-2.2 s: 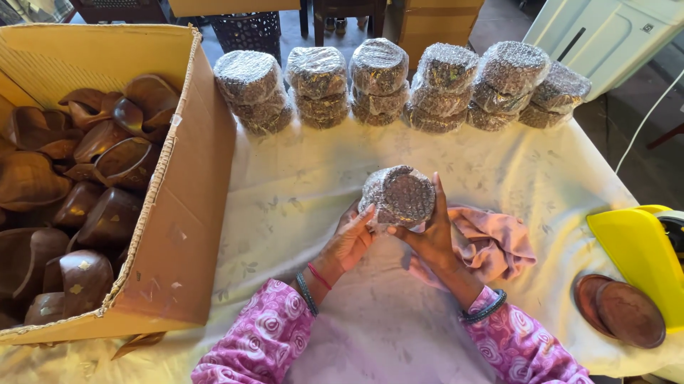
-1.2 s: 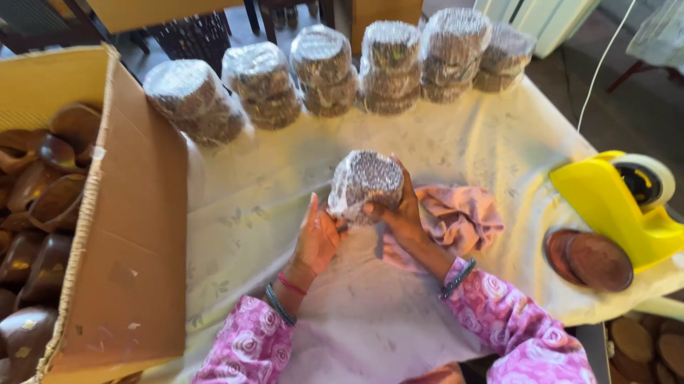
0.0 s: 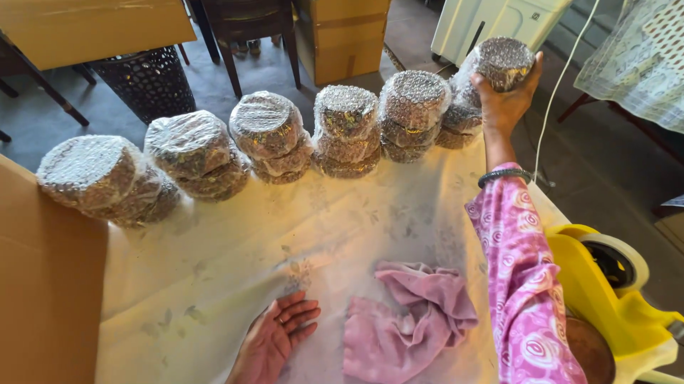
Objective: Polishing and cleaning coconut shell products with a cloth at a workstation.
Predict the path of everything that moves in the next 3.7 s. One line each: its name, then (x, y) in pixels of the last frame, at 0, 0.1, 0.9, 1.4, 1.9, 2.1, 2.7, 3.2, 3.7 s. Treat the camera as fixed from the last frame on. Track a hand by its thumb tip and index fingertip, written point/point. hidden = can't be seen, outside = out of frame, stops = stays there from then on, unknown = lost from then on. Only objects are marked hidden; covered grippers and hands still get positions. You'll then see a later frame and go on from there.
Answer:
bubble-wrapped round wooden item: (500, 66) (496, 64) (479, 67) stops
pink cloth: (411, 318) (411, 318) (411, 318) (387, 328) (385, 332) outside (307, 224) (273, 197) outside
left hand: (273, 303)/(302, 296) (272, 303)/(302, 297) (275, 289)/(304, 283) (289, 290)/(310, 282) (308, 301)/(317, 285) (313, 309)/(320, 294) (356, 375)/(356, 349) (349, 373)/(351, 354) (209, 291)/(225, 293)
right hand: (477, 75)/(543, 51) (472, 73)/(538, 50) (493, 88)/(531, 80) (405, 342)/(388, 288) (424, 330)/(412, 310) outside (321, 230)/(332, 193) (260, 207)/(268, 189) outside

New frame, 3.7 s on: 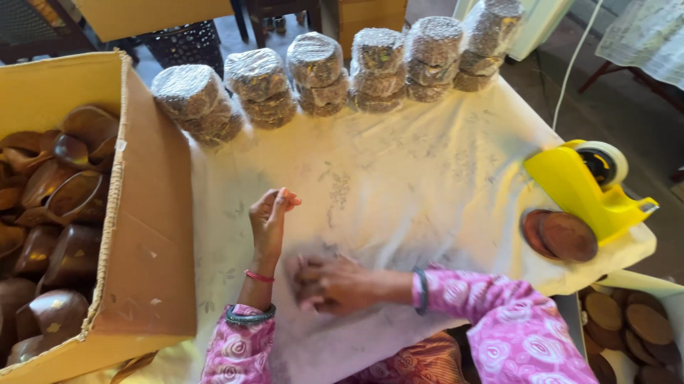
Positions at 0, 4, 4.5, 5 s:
pink cloth: (308, 273) (369, 175) stops
right hand: (316, 307)/(307, 301) (369, 191)/(368, 170) stops

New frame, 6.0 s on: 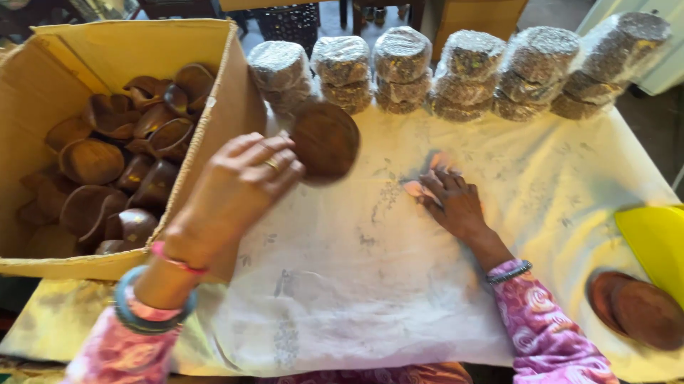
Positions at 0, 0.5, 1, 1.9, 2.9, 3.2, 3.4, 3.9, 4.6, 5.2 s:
pink cloth: (430, 179) (462, 179) (456, 163) (436, 190) (409, 216) (412, 223) (408, 234) (409, 213) (412, 232) (412, 222)
dark brown wooden cup-shaped holder: (323, 142) (412, 206) (411, 202) (409, 196) (390, 216) (394, 216) (388, 211) (388, 213) (395, 211) (399, 205)
left hand: (280, 181)/(296, 164) (387, 214)/(395, 209) (409, 214)/(386, 174) (412, 224)/(389, 168) (377, 198)/(404, 199) (388, 215)/(384, 176) (386, 208)/(381, 171) (371, 194)/(398, 190) (375, 196)/(411, 194) (377, 194)/(406, 183)
right hand: (422, 203)/(426, 177) (468, 173)/(462, 168) (476, 171)/(474, 162) (420, 189)/(413, 184) (409, 240)/(395, 222) (408, 231)/(400, 212) (402, 243)/(394, 234) (402, 230)/(399, 204) (416, 236)/(405, 218) (403, 226)/(400, 215)

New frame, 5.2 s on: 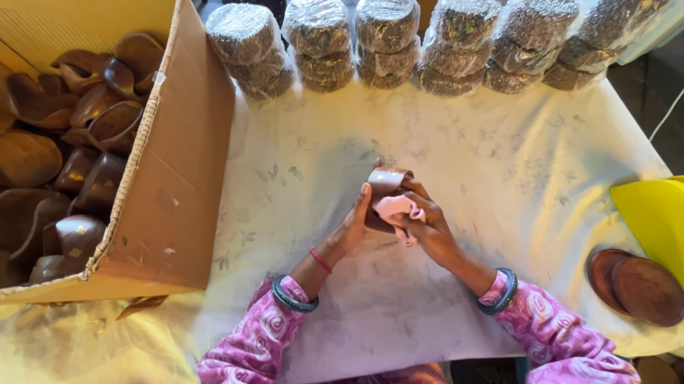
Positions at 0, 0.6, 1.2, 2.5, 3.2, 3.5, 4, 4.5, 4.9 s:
pink cloth: (400, 213) (405, 202) (420, 200) (420, 218) (414, 182) (420, 184) (418, 183) (418, 195) (422, 191)
dark brown wooden cup-shaped holder: (387, 196) (380, 198) (392, 210) (380, 193) (394, 211) stops
left hand: (364, 187)/(392, 172) (358, 179)/(377, 164) (391, 211)/(390, 170) (376, 195)/(368, 157) (399, 220)/(384, 167) (391, 213)/(377, 168) (391, 205)/(407, 188) (391, 213)/(398, 177) (400, 219)/(397, 171)
right hand: (392, 219)/(388, 208) (410, 225)/(399, 218) (415, 203)/(406, 188) (418, 221)/(415, 215) (420, 196)/(414, 181) (422, 189)/(420, 174) (412, 191)/(415, 173) (412, 201)/(416, 193) (419, 206)/(421, 185)

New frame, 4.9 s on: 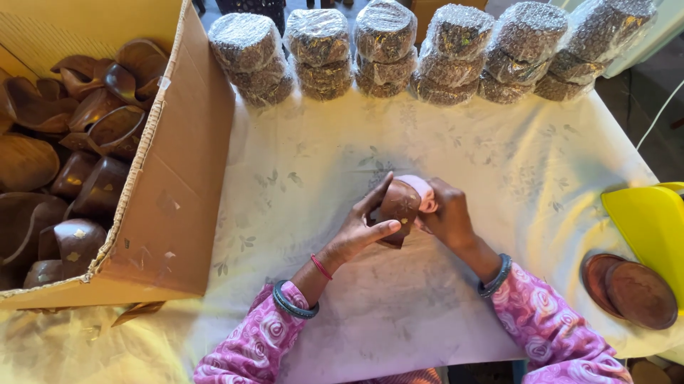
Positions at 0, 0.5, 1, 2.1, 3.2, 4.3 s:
pink cloth: (420, 194) (403, 196) (395, 214) (395, 229) (414, 199) (397, 220)
dark brown wooden cup-shaped holder: (395, 211) (384, 213) (373, 203) (377, 201) (382, 202) (385, 201)
left hand: (399, 222)/(395, 174) (403, 235)/(388, 173) (354, 186)/(379, 182) (363, 191)/(373, 168) (368, 190)/(389, 186) (372, 191)/(388, 180)
right hand: (417, 210)/(418, 189) (420, 195)/(412, 188) (392, 232)/(393, 207) (397, 238)/(386, 227) (411, 200)/(410, 194) (399, 231)/(389, 188)

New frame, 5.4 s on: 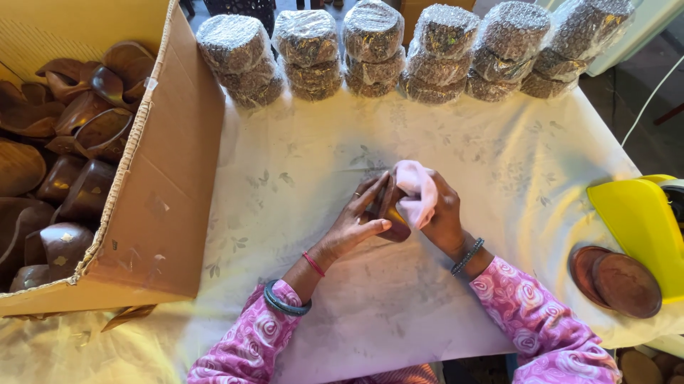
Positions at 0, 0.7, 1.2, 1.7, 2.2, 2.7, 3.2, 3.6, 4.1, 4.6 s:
pink cloth: (416, 192) (422, 189) (408, 197) (417, 191) (418, 184) (404, 192) (406, 194) (415, 191) (391, 196) (392, 212)
dark brown wooden cup-shaped holder: (391, 209) (392, 210) (386, 210) (390, 205) (388, 204) (381, 209) (388, 210) (377, 189) (375, 187) (381, 187)
left hand: (390, 225)/(388, 174) (388, 237)/(387, 173) (377, 228)/(388, 187) (403, 251)/(386, 172) (392, 232)/(387, 179) (390, 231)/(386, 184) (401, 240)/(389, 176) (380, 204)/(366, 173) (379, 205)/(360, 166) (388, 206)/(364, 171)
right hand: (401, 198)/(409, 175) (411, 204)/(413, 184) (406, 207)/(407, 183) (409, 194)/(419, 169) (410, 197)/(413, 180) (401, 205)/(400, 172) (411, 197)/(418, 169) (405, 194)/(403, 186) (388, 219)/(379, 182) (400, 223)/(394, 187)

